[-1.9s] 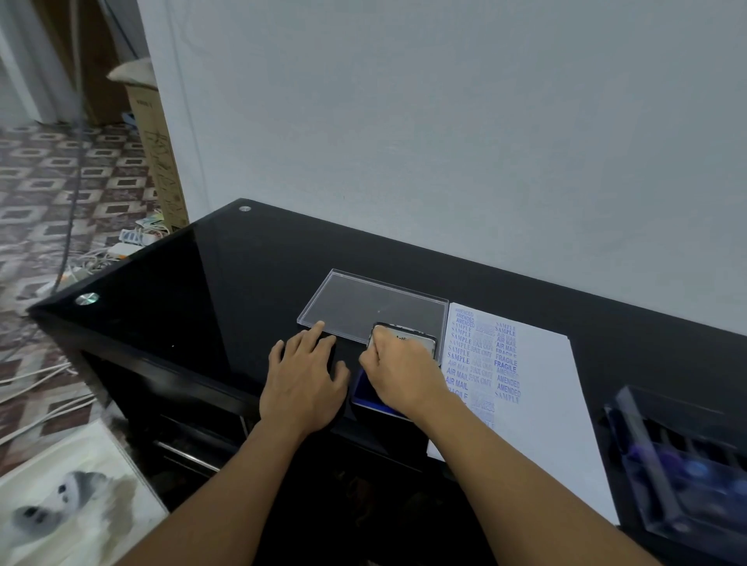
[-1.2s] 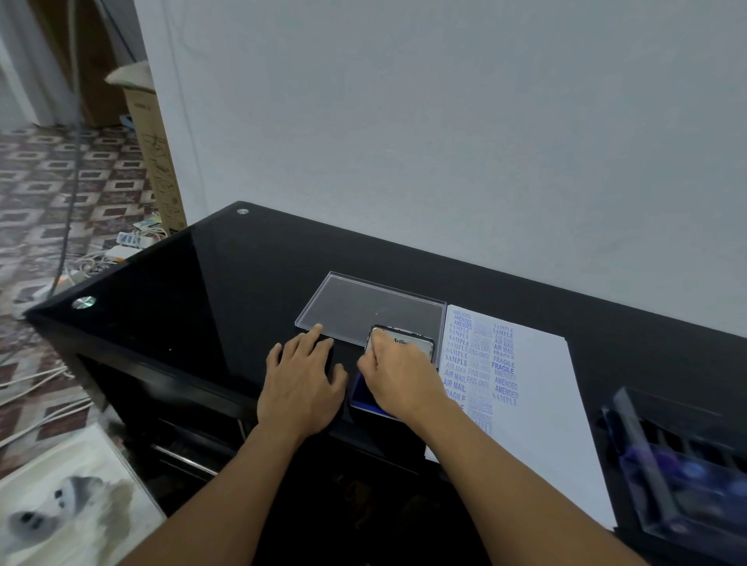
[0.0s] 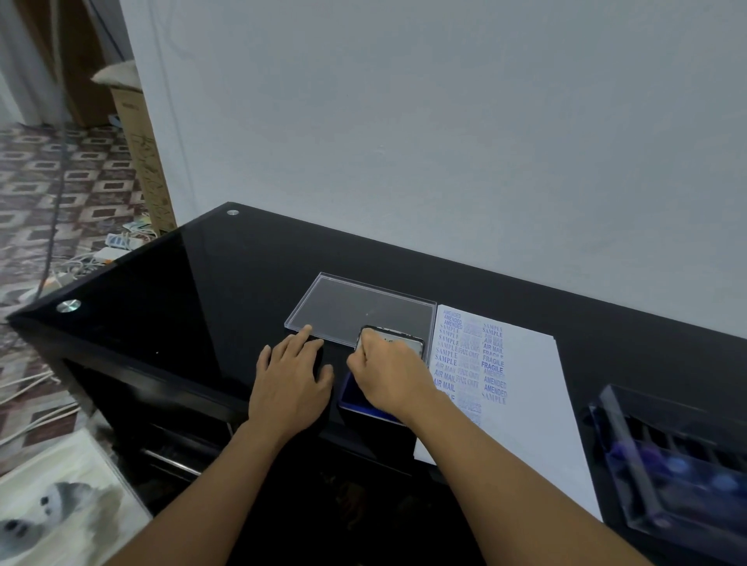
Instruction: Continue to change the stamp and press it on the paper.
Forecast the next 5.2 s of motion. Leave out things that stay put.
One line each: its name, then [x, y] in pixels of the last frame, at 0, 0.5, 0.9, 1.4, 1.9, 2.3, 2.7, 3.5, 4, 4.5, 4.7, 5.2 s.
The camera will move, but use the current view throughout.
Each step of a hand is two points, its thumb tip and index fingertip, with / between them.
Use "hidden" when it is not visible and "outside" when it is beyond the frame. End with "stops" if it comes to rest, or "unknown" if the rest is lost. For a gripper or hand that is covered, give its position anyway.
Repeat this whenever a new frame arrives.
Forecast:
black rubber stamp with purple handle: hidden [446, 334] [509, 367] [507, 391] [500, 391] [494, 394] stops
left hand: [328, 363]/[320, 338] [391, 337]/[393, 310] [465, 382]/[462, 348] [477, 414]/[466, 380] [479, 417]/[466, 382] [479, 422]/[464, 384] [481, 430]/[462, 388] stops
right hand: [359, 347]/[367, 360] [447, 313]/[453, 327] [509, 345]/[521, 365] [501, 369]/[515, 390] [495, 371]/[509, 391] [496, 374]/[509, 393] [494, 376]/[505, 391] [492, 371]/[495, 383] [488, 379]/[507, 392] [493, 370]/[499, 384] [487, 377]/[506, 390] [483, 377]/[506, 391]

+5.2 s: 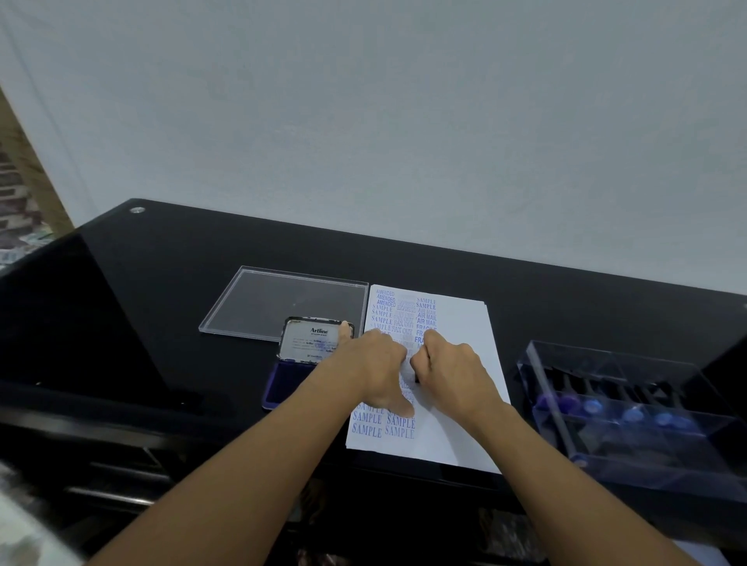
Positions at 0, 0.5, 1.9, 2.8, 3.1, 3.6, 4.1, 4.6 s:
black rubber stamp with purple handle: [419, 369] [420, 369] [420, 370] [466, 332] [467, 335] [463, 334] [448, 330] [358, 346]
left hand: [415, 407]/[397, 372] [415, 407]/[397, 370] [415, 406]/[399, 373] [387, 337]/[389, 323] [387, 331]/[389, 309] [378, 324]/[381, 305] [351, 321]/[354, 302] [266, 339]/[271, 319]
right hand: [413, 353]/[434, 364] [415, 351]/[434, 363] [410, 354]/[434, 363] [469, 307]/[474, 323] [467, 310]/[474, 326] [461, 308]/[468, 323] [447, 311]/[452, 323] [359, 331]/[363, 343]

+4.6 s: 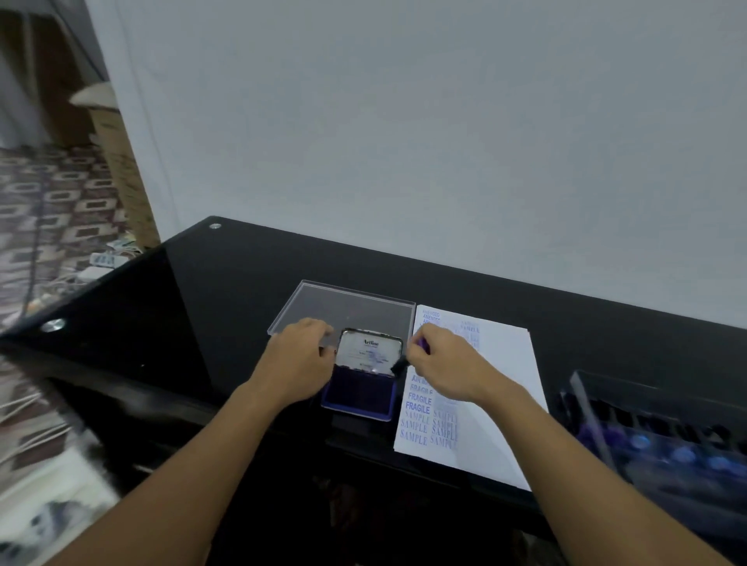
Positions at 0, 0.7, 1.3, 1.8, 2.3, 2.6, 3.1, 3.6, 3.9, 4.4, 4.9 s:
black rubber stamp with purple handle: [409, 358] [345, 365] [335, 372] [335, 375] [334, 374] [334, 373] hidden hidden hidden hidden hidden
left hand: [327, 345]/[331, 329] [311, 365]/[308, 336] stops
right hand: [410, 345]/[413, 356] [336, 371]/[341, 367] [327, 377]/[334, 370] [336, 381]/[334, 371] [329, 378]/[334, 375] [330, 375]/[333, 373] [327, 373]/[331, 370] stops

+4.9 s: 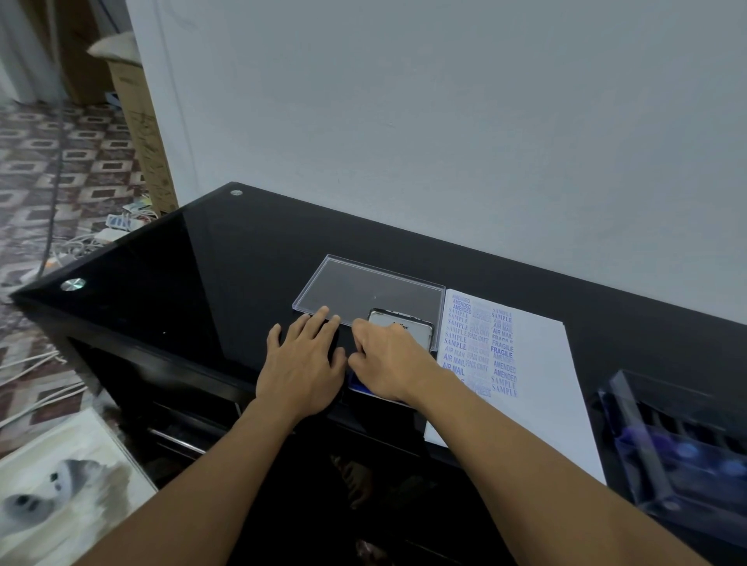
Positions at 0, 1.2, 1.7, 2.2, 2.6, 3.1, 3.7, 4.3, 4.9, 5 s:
black rubber stamp with purple handle: hidden hidden hidden hidden [371, 344] [490, 344] [525, 385] [515, 387] [507, 388] [508, 386]
left hand: [339, 343]/[334, 310] [340, 344]/[333, 310] [339, 345]/[334, 312] [338, 343]/[333, 310] [330, 331]/[330, 298] [397, 321]/[405, 290] [461, 368]/[493, 338] [464, 383]/[490, 358] [470, 390]/[488, 382] [471, 390]/[487, 383]
right hand: [354, 350]/[362, 350] [354, 350]/[362, 350] [355, 349]/[363, 351] [354, 350]/[361, 350] [361, 346]/[371, 345] [490, 337]/[496, 345] [521, 374]/[530, 380] [513, 383]/[529, 388] [503, 383]/[516, 387] [503, 380]/[517, 386]

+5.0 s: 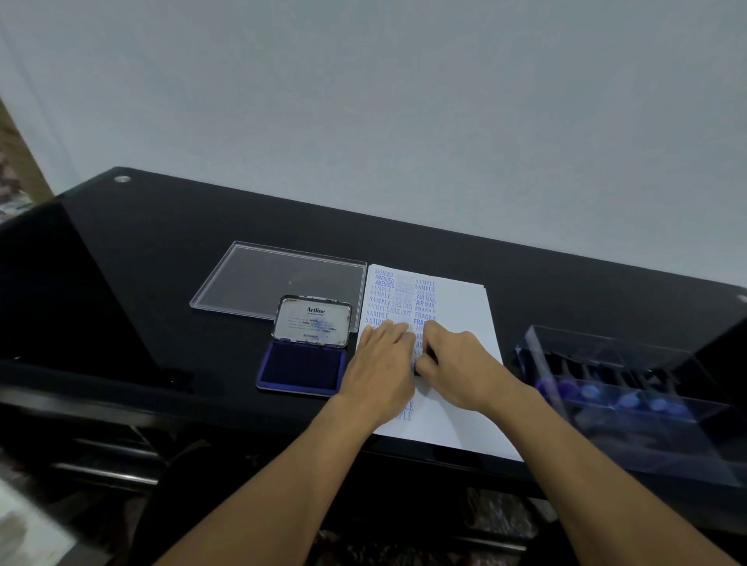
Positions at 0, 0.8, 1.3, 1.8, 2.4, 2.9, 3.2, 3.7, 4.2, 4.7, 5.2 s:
left hand: [394, 367]/[409, 357] [389, 368]/[412, 343] [400, 364]/[412, 342] [401, 361]/[413, 342] [402, 362]/[412, 345] [402, 364]/[410, 347] [403, 364]/[411, 347] [403, 363]/[413, 344] [402, 363]/[413, 344] [405, 362]/[413, 351] [402, 364]/[412, 354]

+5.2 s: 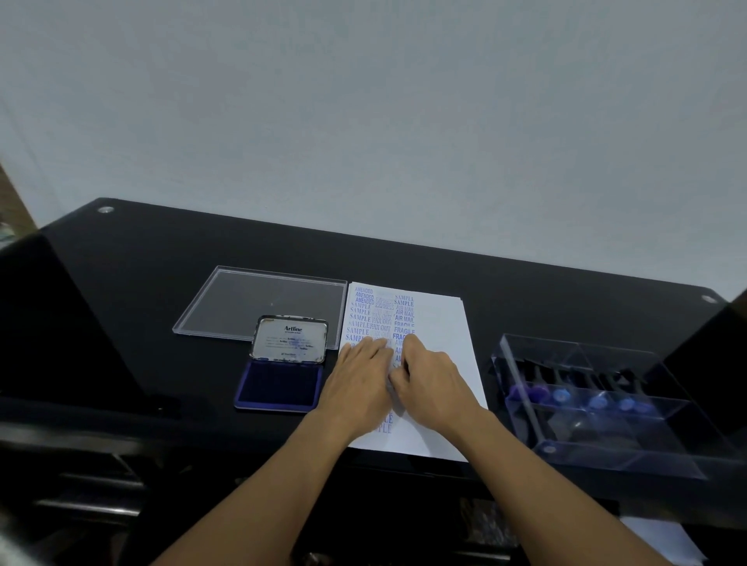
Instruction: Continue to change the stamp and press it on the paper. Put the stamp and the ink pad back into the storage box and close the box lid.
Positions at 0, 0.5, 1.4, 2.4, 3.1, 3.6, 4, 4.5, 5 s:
black rubber stamp with purple handle: [405, 368] [446, 331] [463, 351] [599, 417] hidden hidden hidden hidden hidden
left hand: [381, 378]/[391, 368] [358, 345]/[381, 312] [382, 320]/[387, 296] [535, 392]/[537, 368] [502, 371]/[502, 351] [370, 326]/[375, 308] [264, 330]/[263, 307] [257, 332]/[257, 319] [225, 315]/[245, 321]
right hand: [398, 362]/[409, 367] [444, 320]/[453, 329] [468, 341]/[462, 342] [583, 406]/[606, 415] [582, 396]/[593, 415] [464, 340]/[459, 348] [352, 337]/[348, 317] [325, 339]/[324, 341] [335, 335]/[326, 323]

